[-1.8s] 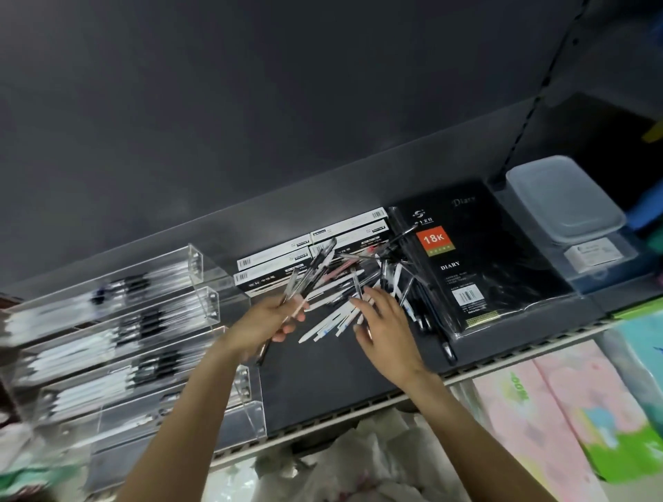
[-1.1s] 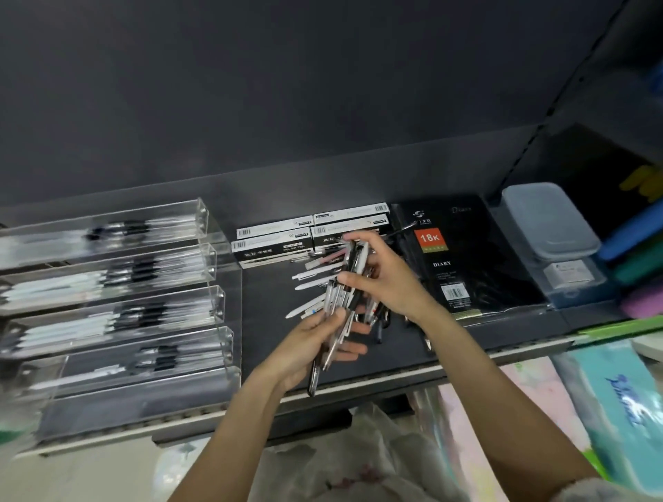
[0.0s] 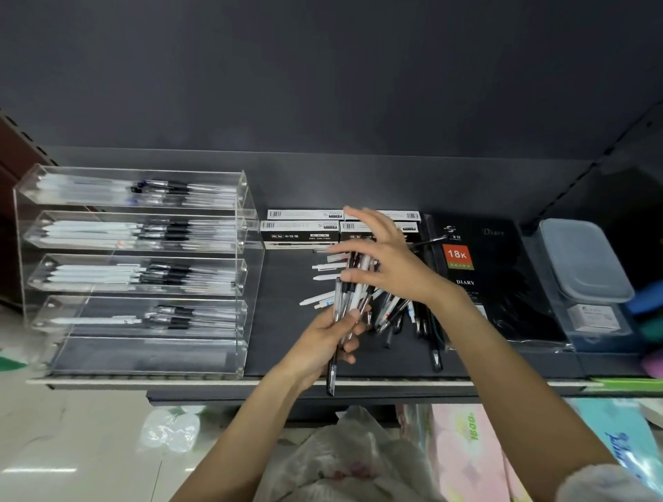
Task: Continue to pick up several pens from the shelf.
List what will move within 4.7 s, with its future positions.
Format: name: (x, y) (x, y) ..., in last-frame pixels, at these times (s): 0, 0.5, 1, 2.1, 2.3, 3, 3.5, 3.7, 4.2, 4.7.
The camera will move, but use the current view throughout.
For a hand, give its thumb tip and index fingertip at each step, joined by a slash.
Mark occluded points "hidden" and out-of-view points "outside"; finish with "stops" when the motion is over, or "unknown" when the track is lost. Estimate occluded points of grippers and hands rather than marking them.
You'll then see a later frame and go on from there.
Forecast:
bunch of black gel pens: (347, 305) (353, 282) (342, 261) (341, 281) (322, 280) (56, 270) outside outside outside (12, 314)
white pen: (357, 293) (350, 273) (344, 254) (359, 277) (342, 273) (251, 234) (73, 264) (72, 265) (76, 272) hidden
left hand: (359, 309)/(369, 310) (356, 304)/(360, 308) (348, 274)/(361, 279) (358, 295)/(373, 291) (347, 293)/(359, 286) (81, 263)/(108, 255) outside outside outside/(1, 293) (17, 319)/(60, 328)
right hand: (339, 276)/(327, 253) (373, 253)/(372, 246) (400, 280)/(409, 280) (348, 263)/(351, 255) (330, 260)/(331, 252) (260, 238)/(234, 235) (101, 271)/(82, 266) (104, 275)/(77, 265) (100, 285)/(70, 277) (20, 295)/(8, 283)

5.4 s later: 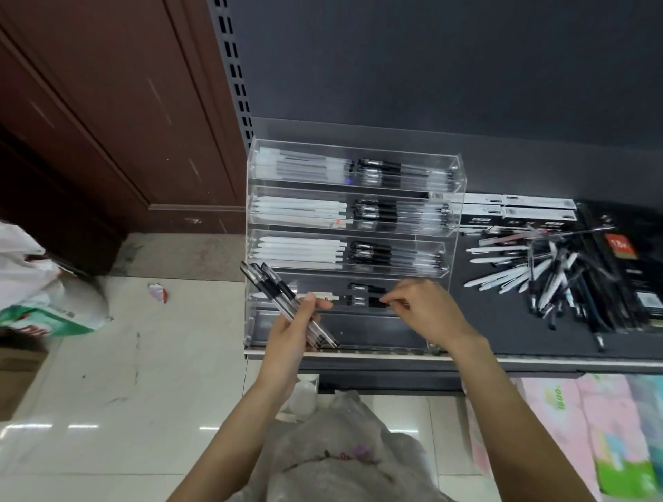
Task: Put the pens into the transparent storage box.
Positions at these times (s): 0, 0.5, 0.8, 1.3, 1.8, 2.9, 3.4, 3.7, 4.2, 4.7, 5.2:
bunch of black gel pens: (288, 301) (303, 301) (315, 301) (352, 298) (328, 299) (333, 305) (310, 306) (315, 313) (383, 298) (391, 297) (392, 292)
black gel pen: hidden hidden hidden (384, 293) (399, 276) hidden hidden hidden hidden hidden hidden
black gel pen: hidden hidden hidden hidden hidden (342, 299) (382, 296) (379, 296) hidden hidden hidden
left hand: (312, 291)/(335, 304) (326, 293)/(347, 306) (339, 292)/(361, 309) (375, 311)/(389, 328) (345, 303)/(369, 316) (376, 323)/(381, 333) (344, 303)/(357, 325) (343, 306)/(360, 329) (401, 318)/(397, 327) (357, 303)/(357, 287) (356, 298)/(359, 290)
right hand: (389, 299)/(376, 297) (401, 326)/(381, 305) (386, 310)/(375, 301) (378, 273)/(378, 261) (395, 274)/(391, 267) (348, 305)/(344, 297) (395, 301)/(392, 299) (391, 297)/(393, 296) (424, 327)/(423, 322) (442, 312)/(443, 310) (437, 306)/(433, 302)

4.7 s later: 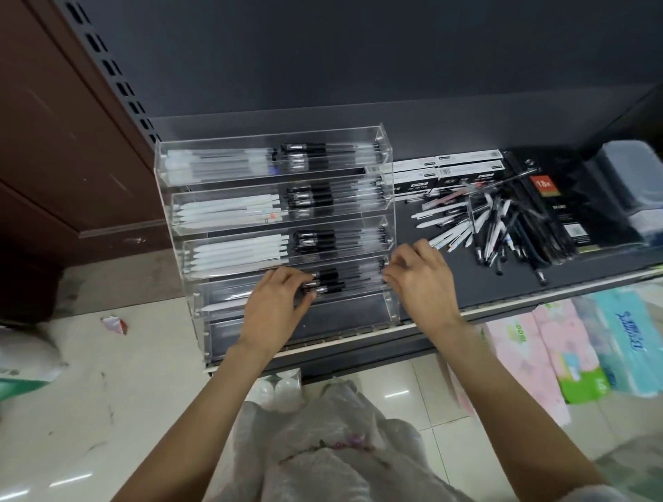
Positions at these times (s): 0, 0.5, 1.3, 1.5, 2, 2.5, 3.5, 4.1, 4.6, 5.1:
bunch of black gel pens: hidden hidden (481, 230) (493, 224) (504, 226) (536, 222) (432, 270) (275, 257) (258, 280) (278, 317)
white pen: hidden hidden hidden hidden hidden (541, 216) (442, 269) (292, 264) (285, 267) (300, 315)
left hand: (312, 294)/(309, 277) (308, 289)/(311, 280) (495, 243)/(463, 232) (497, 247)/(476, 219) (505, 233)/(501, 242) (551, 232)/(552, 226) (453, 285)/(462, 281) (288, 271)/(316, 265) (280, 283)/(303, 280) (297, 320)/(322, 315)
right hand: (396, 283)/(396, 282) (390, 279)/(385, 276) (500, 262)/(501, 242) (508, 265)/(501, 240) (505, 261)/(500, 240) (564, 185)/(562, 164) (435, 237)/(430, 228) (346, 265)/(342, 252) (286, 344)/(271, 333) (284, 298)/(283, 298)

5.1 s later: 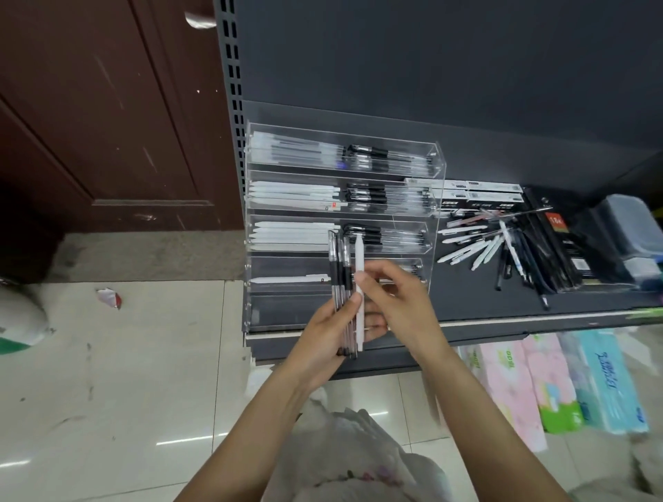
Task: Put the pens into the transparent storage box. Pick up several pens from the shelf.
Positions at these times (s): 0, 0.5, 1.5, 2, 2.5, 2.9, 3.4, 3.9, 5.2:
bunch of black gel pens: (342, 290) (328, 303) (203, 317) (230, 282) (292, 275) (289, 286) (309, 284) (305, 285) (293, 315)
white pen: (359, 292) (346, 298) (284, 280) (288, 279) (292, 278) stops
black gel pen: hidden hidden hidden hidden (360, 260) (383, 281) (379, 280) (371, 281) hidden
left hand: (362, 294)/(379, 295) (358, 306)/(374, 307) (227, 301)/(246, 289) (255, 273)/(275, 258) (311, 271)/(332, 266) (307, 276)/(324, 275) (327, 277)/(345, 275) (322, 278)/(340, 278) (317, 305)/(333, 312)
right hand: (354, 273)/(353, 272) (333, 291)/(328, 278) (301, 273)/(287, 274) (269, 279)/(267, 272) (379, 271)/(372, 264) (410, 286)/(403, 280) (407, 294)/(391, 282) (378, 291)/(366, 280) (415, 318)/(405, 320)

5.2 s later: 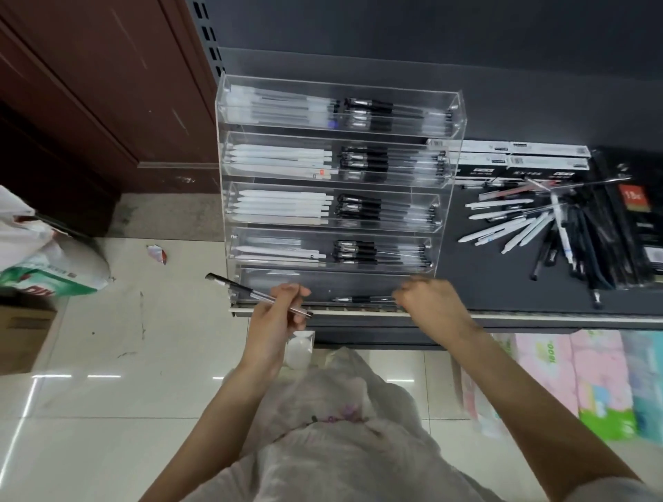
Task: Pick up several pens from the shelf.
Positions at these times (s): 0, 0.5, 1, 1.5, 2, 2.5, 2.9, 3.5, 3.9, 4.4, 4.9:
bunch of black gel pens: (259, 295) (292, 304) (367, 292) (366, 297) (372, 296) (357, 289) stops
bunch of black gel pens: hidden hidden hidden hidden hidden hidden hidden (536, 190) (528, 192) (565, 165) (617, 228)
red gel pen: (513, 190) (513, 190) (513, 190) (513, 190) (513, 190) (513, 190) (513, 190) (513, 190) (514, 190) (531, 182) (590, 234)
left hand: (295, 285)/(310, 294) (336, 293)/(346, 301) (317, 274)/(316, 279) (342, 290)/(346, 283) (350, 292)/(352, 281) (518, 255)/(522, 241) (512, 211)/(508, 178) (513, 208)/(494, 187) (514, 197)/(494, 191) (555, 185)/(558, 193) (630, 247)/(637, 243)
right hand: (417, 305)/(404, 307) (393, 298)/(379, 284) (437, 292)/(437, 292) (442, 335)/(428, 331) (407, 313)/(401, 306) (572, 299)/(562, 287) (576, 267)/(577, 234) (551, 260)/(553, 225) (551, 258)/(551, 223) (591, 219)/(584, 201) outside

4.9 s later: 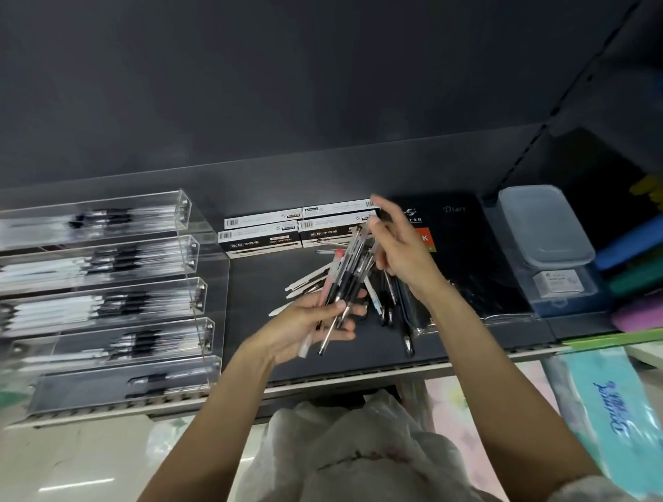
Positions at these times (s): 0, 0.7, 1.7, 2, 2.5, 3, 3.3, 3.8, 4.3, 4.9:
bunch of black gel pens: (349, 285) (358, 308) (363, 254) (340, 275) (304, 278) (299, 274) (293, 278) (359, 313) (216, 345) outside
red gel pen: (324, 295) (337, 313) (306, 288) (319, 274) (298, 290) (325, 306) (394, 325) (378, 306) (223, 320) outside
left hand: (348, 305)/(362, 299) (362, 322)/(376, 316) (323, 282)/(333, 276) (329, 262)/(352, 258) (306, 261)/(313, 257) (300, 259)/(308, 247) (296, 260)/(306, 252) (376, 310)/(389, 300) (222, 326)/(225, 307) outside/(3, 375)
right hand: (370, 219)/(368, 198) (357, 259)/(354, 251) (403, 254)/(405, 253) (362, 295)/(367, 287) (345, 310)/(361, 306) (361, 336)/(363, 325) (432, 289)/(424, 280) (358, 258)/(354, 251) (259, 354)/(264, 337) (46, 434)/(41, 414)

